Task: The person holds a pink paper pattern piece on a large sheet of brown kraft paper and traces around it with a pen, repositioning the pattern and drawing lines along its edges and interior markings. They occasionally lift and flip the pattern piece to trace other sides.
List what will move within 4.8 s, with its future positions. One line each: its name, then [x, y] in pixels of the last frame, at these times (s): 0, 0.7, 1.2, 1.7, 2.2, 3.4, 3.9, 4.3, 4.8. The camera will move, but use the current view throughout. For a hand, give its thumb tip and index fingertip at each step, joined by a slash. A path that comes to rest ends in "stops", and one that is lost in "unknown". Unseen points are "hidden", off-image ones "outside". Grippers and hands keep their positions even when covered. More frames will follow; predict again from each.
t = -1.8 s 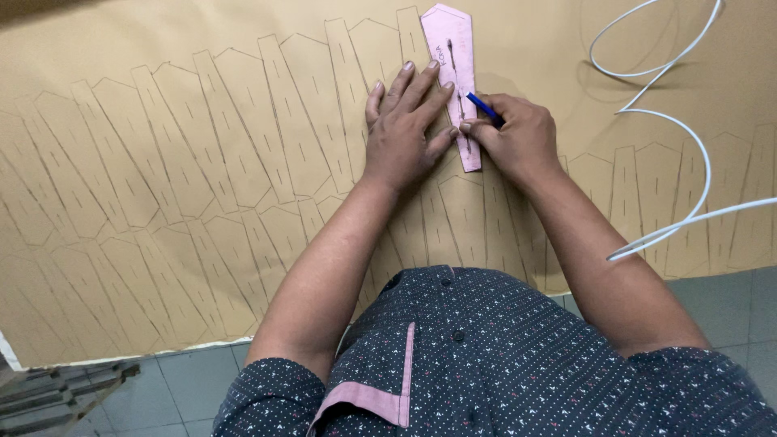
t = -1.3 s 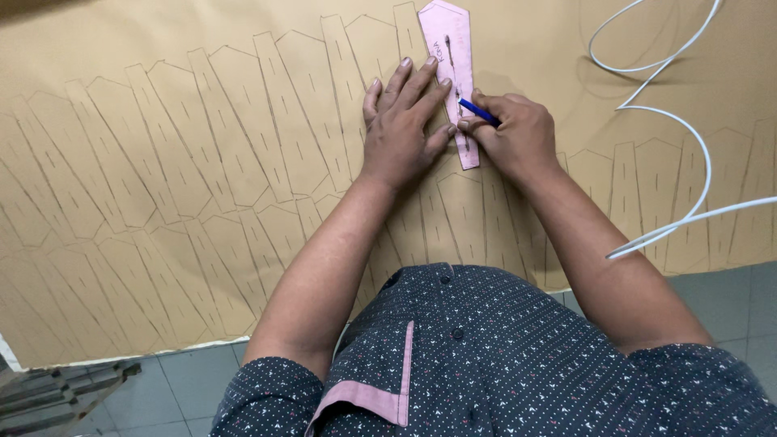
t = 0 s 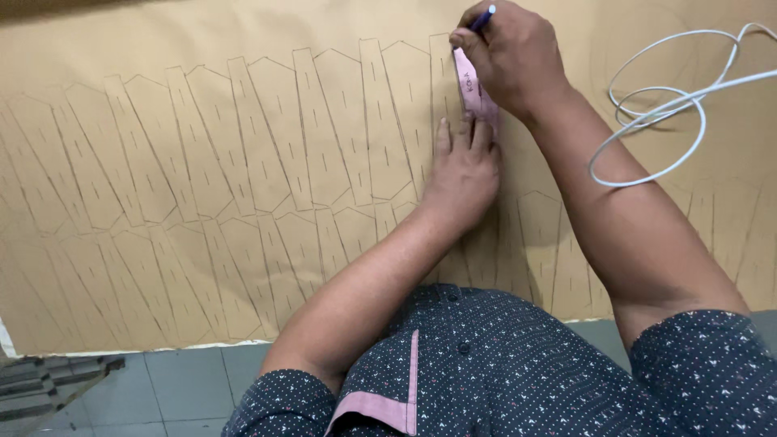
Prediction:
blue pen: [481, 21] [533, 29] [533, 163] [532, 205] [509, 212] [521, 170] [515, 155] [519, 89] [505, 96]
left hand: [489, 163]/[486, 142] [485, 162]/[485, 143] [478, 164]/[482, 138] [476, 164]/[482, 122] [468, 138]/[477, 125] [474, 147]/[469, 134] stops
right hand: [458, 37]/[469, 34] [515, 32]/[520, 37] [516, 158]/[521, 155] [515, 201]/[518, 198] [492, 210]/[500, 205] [503, 168]/[509, 165] [501, 149]/[505, 146] [506, 88]/[508, 79] [490, 94]/[495, 84]

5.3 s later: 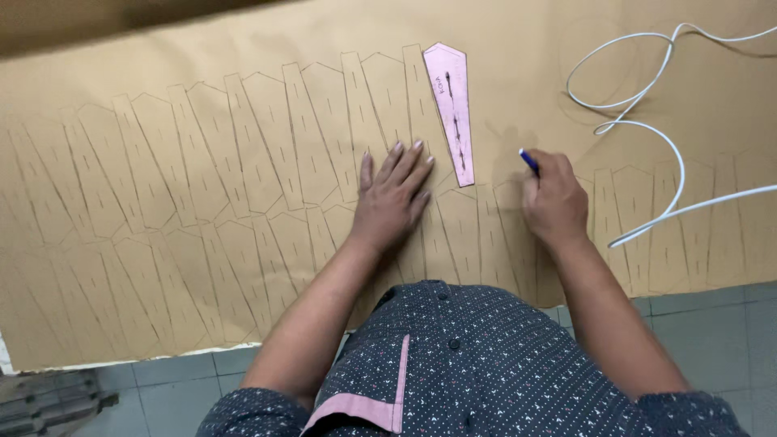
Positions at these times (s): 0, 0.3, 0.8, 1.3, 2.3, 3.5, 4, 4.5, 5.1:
pink paper pattern piece: [453, 109] [453, 109] [453, 109] [453, 109] [502, 3] [471, 111] stops
blue pen: [529, 163] [556, 205] [545, 190] [526, 170] outside [506, 150] stops
left hand: [427, 193]/[428, 158] [384, 249]/[376, 214] [374, 242]/[364, 209] [363, 245]/[353, 215] [363, 262]/[350, 235] [459, 164]/[454, 119] [460, 163]/[456, 119] [459, 165]/[457, 121] [466, 166]/[472, 146]
right hand: [530, 175]/[530, 155] [558, 213]/[563, 198] [548, 200]/[552, 186] [522, 178]/[530, 166] [540, 13]/[545, 7] [498, 167]/[495, 132] [499, 169]/[494, 134] [498, 170]/[494, 134] [498, 160]/[494, 135]

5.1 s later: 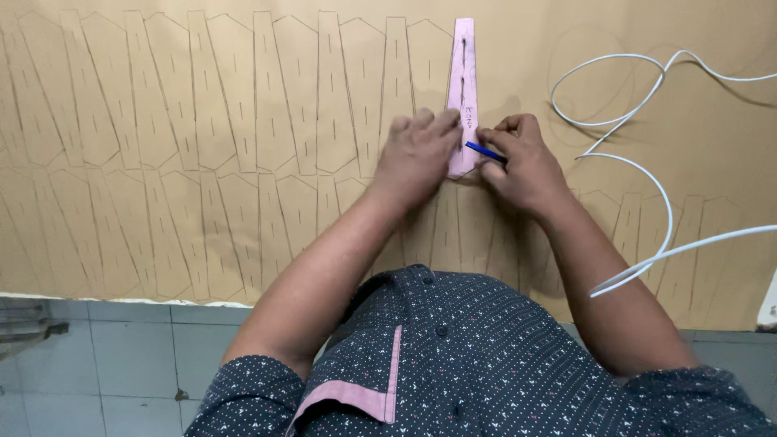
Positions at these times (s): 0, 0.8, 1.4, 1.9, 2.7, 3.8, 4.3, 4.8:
blue pen: [486, 152] [453, 109] outside [509, 32] [497, 191] [494, 119] [496, 104] [497, 61]
left hand: [446, 158]/[457, 138] [462, 183]/[463, 146] [459, 162]/[463, 144] [449, 163]/[461, 138] [443, 153]/[462, 118] [446, 159]/[449, 132] stops
right hand: [480, 158]/[480, 131] [438, 124]/[449, 122] [465, 3]/[475, 2] [489, 35]/[496, 35] [480, 189]/[487, 185] [474, 119]/[484, 115] [474, 101]/[488, 97] [480, 56]/[490, 53]

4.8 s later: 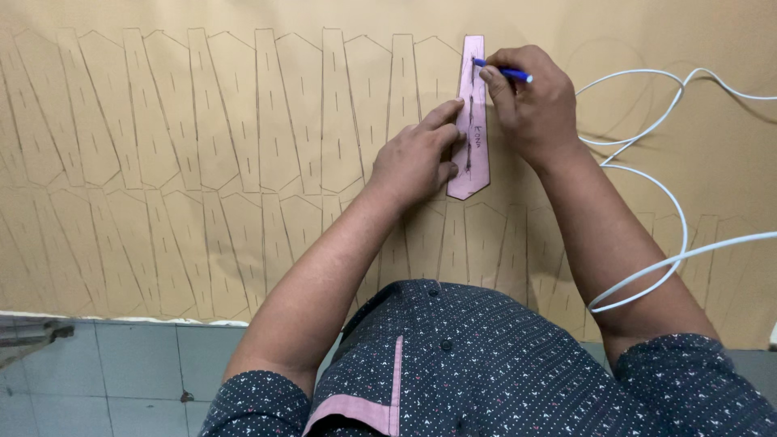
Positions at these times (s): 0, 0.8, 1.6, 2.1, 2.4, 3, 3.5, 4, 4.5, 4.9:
pink paper pattern piece: [471, 120] [450, 124] [508, 114] [497, 111] stops
blue pen: [505, 72] [482, 105] [548, 100] [540, 90] [543, 85] [540, 90] [538, 96] [530, 97] [526, 99] [526, 102]
left hand: [453, 171]/[458, 142] [446, 169]/[445, 101] [459, 151]/[455, 118] [485, 157]/[482, 92] [484, 157]/[482, 95] [488, 160]/[483, 98] [486, 160]/[484, 97] [484, 160]/[484, 98] [484, 160]/[485, 100] [483, 156]/[490, 106]
right hand: [487, 67]/[498, 64] [458, 130]/[470, 121] [514, 114]/[523, 95] [503, 115]/[522, 98] [504, 111]/[520, 100] [504, 116]/[522, 106] [503, 116]/[521, 108] [501, 117]/[519, 111] stops

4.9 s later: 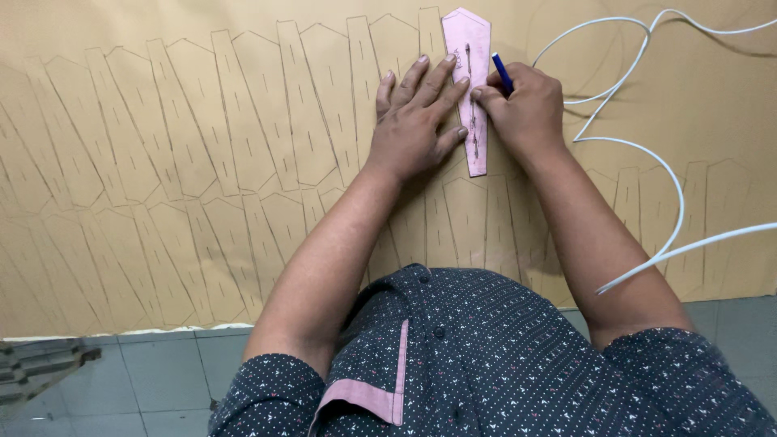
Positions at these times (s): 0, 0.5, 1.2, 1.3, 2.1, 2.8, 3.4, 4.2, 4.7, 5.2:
blue pen: [501, 73] [497, 109] [505, 161] [505, 160] [494, 101] outside outside outside [534, 36] [531, 185]
left hand: [464, 134]/[465, 81] [464, 131]/[465, 80] [462, 135]/[466, 93] [462, 136]/[469, 97] [480, 177]/[478, 129] [485, 157]/[482, 141] [478, 158]/[479, 141] [475, 156]/[481, 135] [467, 152]/[474, 140] [464, 143]/[477, 124]
right hand: [478, 90]/[493, 85] [482, 136]/[489, 101] [485, 172]/[489, 144] [485, 173]/[489, 144] [471, 107]/[484, 101] outside outside outside [514, 33]/[521, 35] [513, 183]/[516, 178]

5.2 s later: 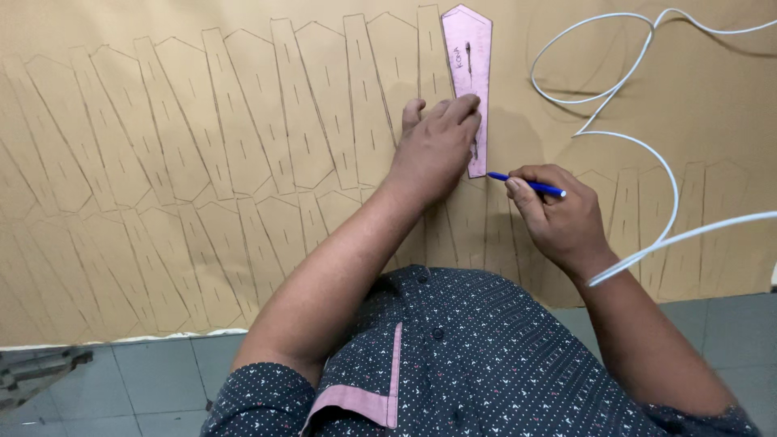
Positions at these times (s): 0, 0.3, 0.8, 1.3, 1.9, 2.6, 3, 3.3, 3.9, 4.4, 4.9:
blue pen: [529, 185] [518, 190] [499, 154] [517, 154] [514, 123] [505, 72] [500, 75] [510, 85] [645, 210] [641, 193] [639, 194]
left hand: [461, 141]/[474, 123] [461, 127]/[473, 127] [453, 117]/[463, 120] [466, 137]/[463, 123] [467, 139]/[456, 125] [466, 143]/[455, 126] [465, 139]/[454, 124] [464, 136]/[455, 121] [354, 237]/[341, 205] [348, 223]/[334, 193] [346, 230]/[332, 200]
right hand: [512, 183]/[514, 178] [501, 190]/[505, 184] [482, 151]/[485, 144] [500, 150]/[507, 146] [498, 121]/[503, 112] [493, 72]/[498, 61] [487, 75]/[492, 64] [497, 79]/[503, 79] [631, 210]/[647, 209] [632, 193]/[648, 185] [627, 198]/[646, 190]

